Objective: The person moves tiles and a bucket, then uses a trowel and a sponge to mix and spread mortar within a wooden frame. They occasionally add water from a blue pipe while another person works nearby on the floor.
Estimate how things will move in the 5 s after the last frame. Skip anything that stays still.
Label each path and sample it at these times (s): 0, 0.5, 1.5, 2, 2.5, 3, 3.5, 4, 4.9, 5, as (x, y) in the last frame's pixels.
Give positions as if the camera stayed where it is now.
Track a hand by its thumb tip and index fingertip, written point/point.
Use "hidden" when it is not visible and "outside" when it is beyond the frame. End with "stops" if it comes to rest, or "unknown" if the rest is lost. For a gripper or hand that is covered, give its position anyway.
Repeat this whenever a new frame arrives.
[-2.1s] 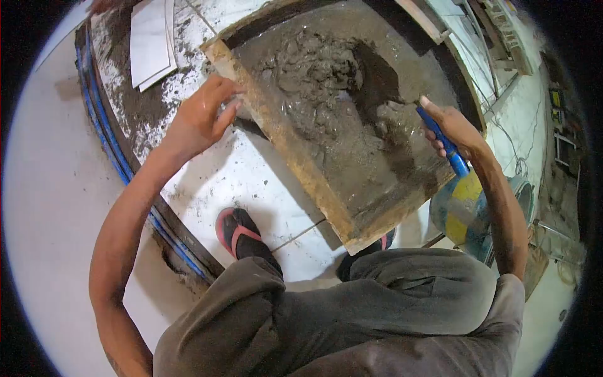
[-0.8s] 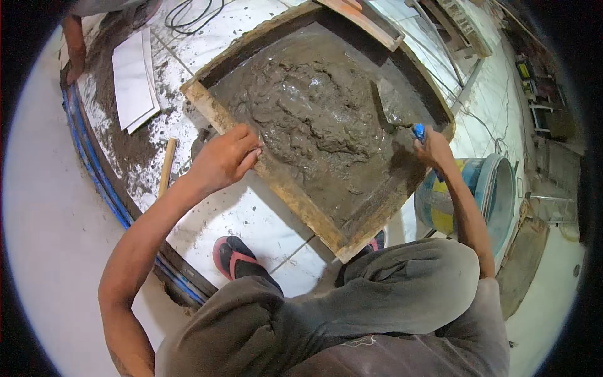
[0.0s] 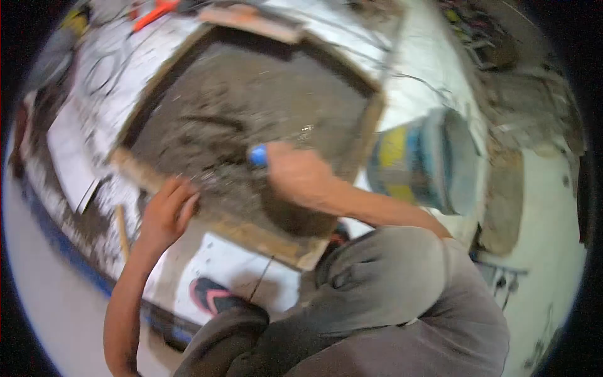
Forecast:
blue-handled trowel: (243, 149) (249, 135) (242, 123) (310, 197) (231, 147) (246, 139) (230, 135) (240, 132) (231, 110) (220, 124)
left hand: (192, 199)/(193, 193) (199, 203)/(202, 198) (188, 208)/(188, 198) (173, 203)/(173, 195) (169, 208)/(169, 198) (174, 198)/(174, 190) (178, 205)/(176, 195) (175, 207)/(174, 198) (162, 213)/(162, 204) (172, 203)/(172, 193)
right hand: (282, 171)/(282, 159) (274, 155)/(276, 148) (279, 136)/(277, 121) (336, 193)/(337, 172) (246, 149)/(261, 139) (261, 146)/(277, 137) (251, 138)/(260, 127) (257, 136)/(269, 121) (232, 119)/(253, 133) (229, 132)/(254, 127)

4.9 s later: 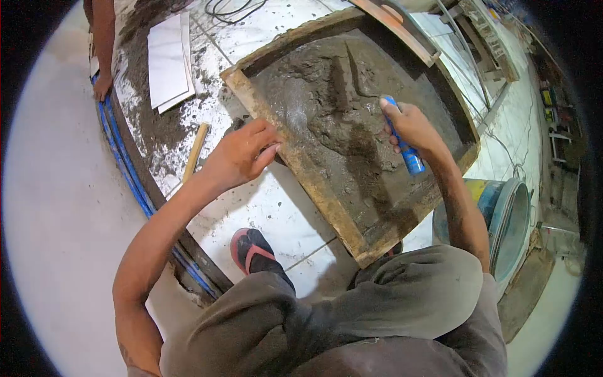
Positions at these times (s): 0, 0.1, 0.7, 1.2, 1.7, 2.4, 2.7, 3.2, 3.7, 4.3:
blue-handled trowel: (377, 96) (356, 102) (393, 110) (404, 70) (409, 101) (410, 121) (410, 178) (400, 114) (391, 77) (382, 120)
left hand: (275, 150)/(280, 141) (292, 145)/(298, 136) (292, 150)/(297, 141) (296, 154)/(301, 144) (284, 153)/(289, 143) (295, 154)/(300, 145) (301, 151)/(306, 144) (291, 158)/(296, 150) stops
right hand: (376, 104)/(385, 125) (362, 113)/(382, 121) (407, 127)/(411, 118) (427, 93)/(429, 84) (423, 136)/(430, 126) (411, 156)/(425, 151) (399, 192)/(405, 199) (399, 150)/(410, 144) (396, 97)/(408, 93) (394, 146)/(399, 139)

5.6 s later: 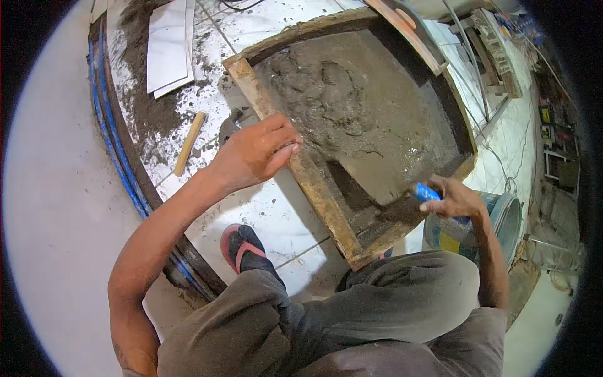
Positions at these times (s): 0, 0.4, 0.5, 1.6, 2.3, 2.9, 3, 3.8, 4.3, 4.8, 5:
blue-handled trowel: (398, 191) (368, 147) (360, 129) (361, 131) (377, 120) (368, 134) (359, 131) (381, 113) (374, 122) (361, 113) (365, 124)
left hand: (289, 150)/(295, 142) (289, 151)/(296, 142) (290, 154)/(299, 145) (305, 158)/(308, 150) (306, 155)/(315, 146) (309, 161)/(317, 152) (308, 159)/(316, 150) (323, 156)/(329, 147) (320, 153)/(328, 146) (316, 155)/(322, 146) (316, 158)/(322, 148)
right hand: (421, 206)/(428, 195) (388, 157)/(396, 145) (378, 139)/(391, 137) (375, 151)/(389, 148) (383, 138)/(389, 144) (385, 154)/(392, 151) (366, 153)/(379, 150) (387, 131)/(399, 133) (388, 139)/(397, 140) (375, 131)/(383, 127) (380, 139)/(390, 134)

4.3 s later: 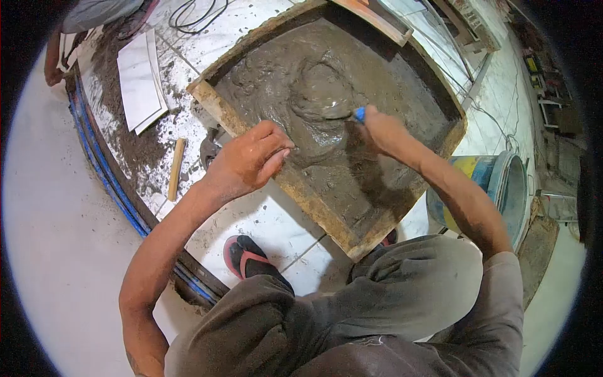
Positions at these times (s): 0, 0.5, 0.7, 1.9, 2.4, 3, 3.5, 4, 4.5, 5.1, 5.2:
blue-handled trowel: (343, 109) (327, 104) (334, 113) (304, 95) (279, 100) (292, 103) (297, 94) (284, 97) (290, 120) (331, 120) (321, 125)
left hand: (281, 155)/(287, 146) (276, 158)/(280, 147) (277, 160)/(281, 149) (275, 163)/(278, 153) (273, 165)/(277, 156) (274, 166)/(278, 156) (276, 168)/(276, 160) (277, 170)/(282, 160) (285, 171)/(288, 161) (278, 177)/(283, 168) (281, 175)/(287, 167)
right hand: (360, 123)/(371, 121) (345, 118)/(354, 112) (352, 125)/(362, 117) (325, 110)/(336, 107) (304, 118)/(314, 112) (319, 110)/(326, 102) (318, 103)/(329, 93) (298, 106)/(313, 105) (308, 129)/(320, 123) (345, 134)/(357, 120) (335, 140)/(348, 128)

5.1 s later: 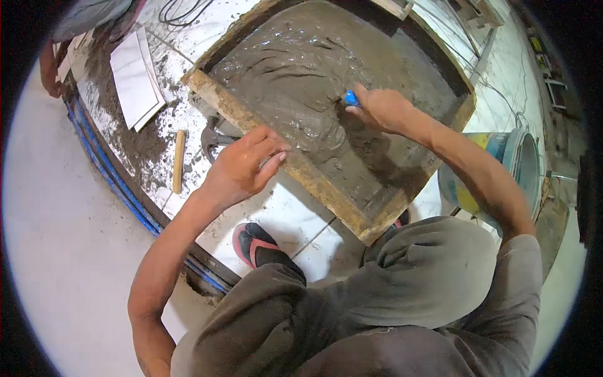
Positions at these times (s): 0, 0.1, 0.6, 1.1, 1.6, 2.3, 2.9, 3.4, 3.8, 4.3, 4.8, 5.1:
blue-handled trowel: (334, 98) (323, 104) (348, 94) (349, 62) (318, 56) (293, 78) (292, 88) (282, 80) (281, 82) (287, 91) (284, 81) (288, 83)
left hand: (279, 160)/(284, 151) (283, 158)/(288, 149) (290, 157)/(296, 147) (289, 159)/(293, 149) (284, 162)/(290, 153) (285, 166)/(291, 156) (289, 168)/(297, 159) (285, 167)/(293, 157) (285, 169)/(293, 159) (286, 170)/(292, 162) stops
right hand: (349, 111)/(361, 97) (339, 118)/(352, 105) (362, 105)/(373, 96) (355, 67)/(374, 78) (323, 65)/(341, 73) (303, 88)/(327, 96) (299, 94)/(318, 89) (294, 88)/(311, 84) (296, 93)/(316, 93) (302, 96)/(319, 92) (299, 90)/(316, 86) (302, 91)/(319, 87)

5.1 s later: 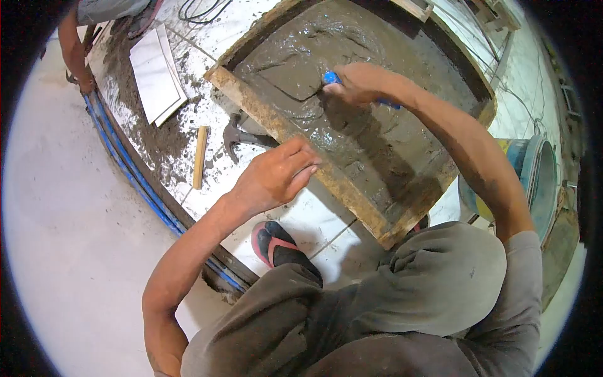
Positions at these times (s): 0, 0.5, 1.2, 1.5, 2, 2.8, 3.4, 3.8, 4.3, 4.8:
blue-handled trowel: (313, 83) (331, 85) (355, 155) (381, 131) (423, 160) (406, 117) (420, 134) (393, 124) (368, 167) (373, 123)
left hand: (308, 174)/(315, 164) (310, 175)/(319, 166) (313, 179)/(319, 170) (312, 181)/(318, 172) (306, 184)/(311, 175) (330, 199)/(331, 191) (316, 198)/(314, 186) stops
right hand: (327, 91)/(344, 87) (347, 99)/(359, 87) (377, 166)/(389, 155) (407, 146)/(413, 140) (447, 165)/(452, 140) (418, 106)/(413, 88) (431, 123)/(430, 104) (406, 119)/(409, 101) (383, 168)/(397, 161) (386, 134)/(400, 131)

